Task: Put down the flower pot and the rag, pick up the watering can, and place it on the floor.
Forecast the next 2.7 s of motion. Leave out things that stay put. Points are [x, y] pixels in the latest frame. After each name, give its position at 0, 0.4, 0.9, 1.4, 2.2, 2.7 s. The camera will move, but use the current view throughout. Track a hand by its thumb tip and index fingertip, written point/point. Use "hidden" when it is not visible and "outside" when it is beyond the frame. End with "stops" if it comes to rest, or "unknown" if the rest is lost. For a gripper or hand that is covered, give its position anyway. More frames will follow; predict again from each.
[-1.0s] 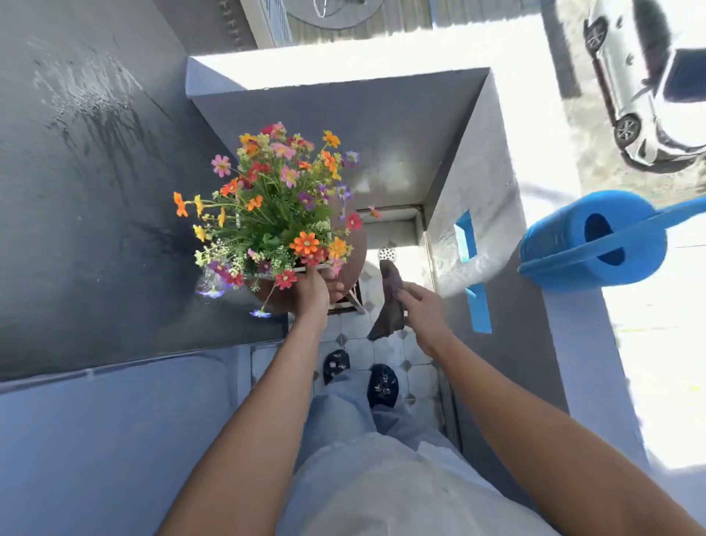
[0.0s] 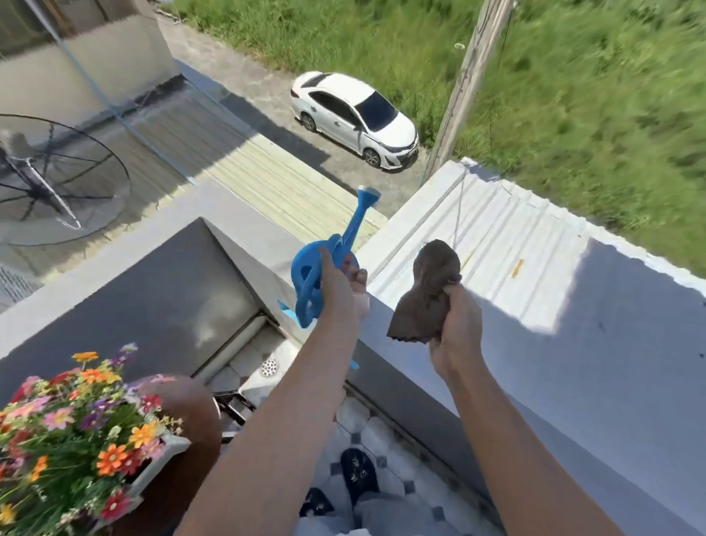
brown rag: [426, 296] [390, 312] [309, 379] [318, 408] [294, 406] [289, 403]
blue watering can: [323, 271] [299, 289] [256, 360] [283, 403] [274, 403] [274, 403]
left hand: [327, 242]/[346, 250] [258, 261]/[286, 277] [256, 341]/[265, 367] [291, 396]/[289, 407] [267, 402]/[290, 396] [283, 408]/[280, 408]
right hand: [440, 285]/[429, 284] [405, 300]/[393, 301] [301, 378]/[303, 376] [323, 418]/[318, 405] [308, 405]/[292, 399] [300, 390]/[297, 379]

